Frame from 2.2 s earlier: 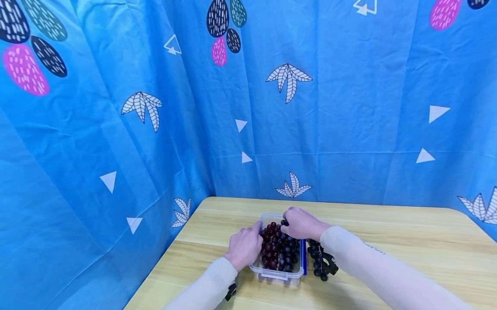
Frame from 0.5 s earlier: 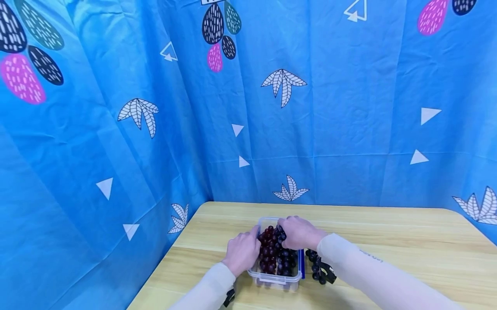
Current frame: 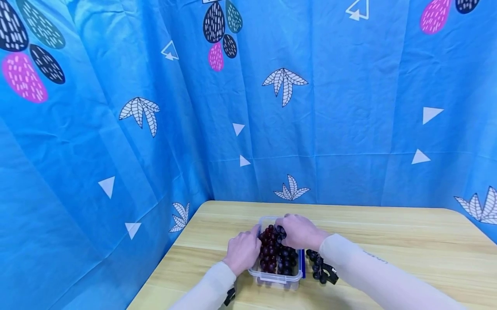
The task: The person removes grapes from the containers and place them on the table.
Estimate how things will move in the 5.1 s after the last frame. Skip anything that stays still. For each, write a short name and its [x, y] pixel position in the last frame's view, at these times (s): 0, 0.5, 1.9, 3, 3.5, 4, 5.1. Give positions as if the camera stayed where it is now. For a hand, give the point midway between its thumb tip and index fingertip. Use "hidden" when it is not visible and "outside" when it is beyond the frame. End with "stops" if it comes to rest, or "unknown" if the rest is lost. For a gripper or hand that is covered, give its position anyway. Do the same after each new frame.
large dark purple grape bunch: [286, 250] [284, 249] [285, 231] [301, 220] [321, 221] [336, 232] [352, 256]
right hand: [277, 237] [275, 235] [278, 217] [296, 206] [316, 210] [330, 221] [344, 243]

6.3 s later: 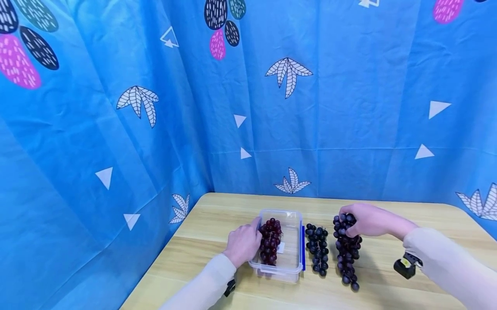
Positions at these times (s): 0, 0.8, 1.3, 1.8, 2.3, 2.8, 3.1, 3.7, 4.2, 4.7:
right hand: [340, 229] [337, 225] [338, 221] [336, 218] [335, 215] [336, 216] [335, 215] [337, 215] [326, 214] [307, 218]

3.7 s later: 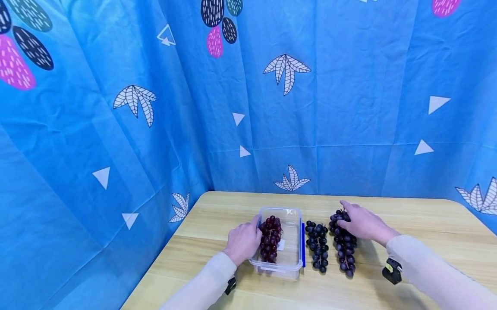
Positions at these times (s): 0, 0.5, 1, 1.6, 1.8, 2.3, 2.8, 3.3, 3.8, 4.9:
right hand: [337, 212] [326, 212] [307, 216] [285, 219] [280, 221] [268, 221] [265, 220] [264, 225] stops

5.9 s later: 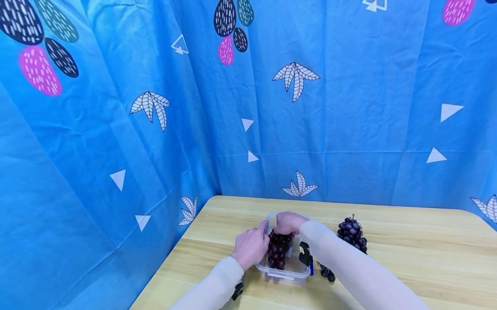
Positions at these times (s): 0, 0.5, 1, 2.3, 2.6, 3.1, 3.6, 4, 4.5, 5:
red grape bunch: [279, 246] [278, 246] [279, 246] [283, 242] [282, 241] [285, 239] [292, 233] [298, 221] [313, 214] [333, 215]
right hand: [275, 232] [273, 232] [273, 232] [274, 229] [274, 228] [276, 223] [283, 215] [289, 203] [304, 194] [324, 194]

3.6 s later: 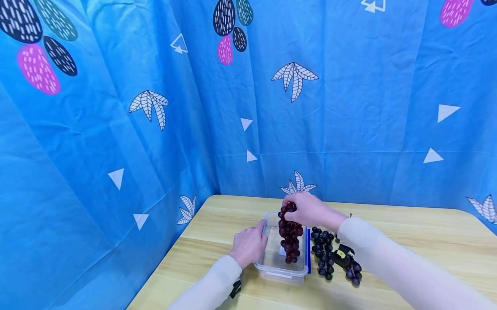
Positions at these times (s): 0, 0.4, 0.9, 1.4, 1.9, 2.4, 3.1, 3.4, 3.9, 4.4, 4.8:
red grape bunch: [290, 232] [296, 221] [311, 213] [331, 214] [350, 222] [363, 228] [390, 244] [400, 251] [410, 262] [403, 258] [397, 253]
right hand: [282, 214] [287, 202] [302, 193] [322, 194] [339, 200] [351, 208] [377, 224] [387, 231] [395, 242] [389, 236] [383, 231]

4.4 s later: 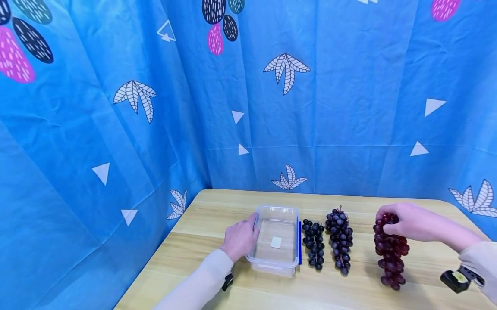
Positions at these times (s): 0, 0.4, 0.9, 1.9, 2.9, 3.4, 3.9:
red grape bunch: [391, 248] [385, 244] [378, 242] stops
right hand: [378, 227] [372, 223] [361, 220] [360, 216] [357, 220] [357, 218] [362, 219]

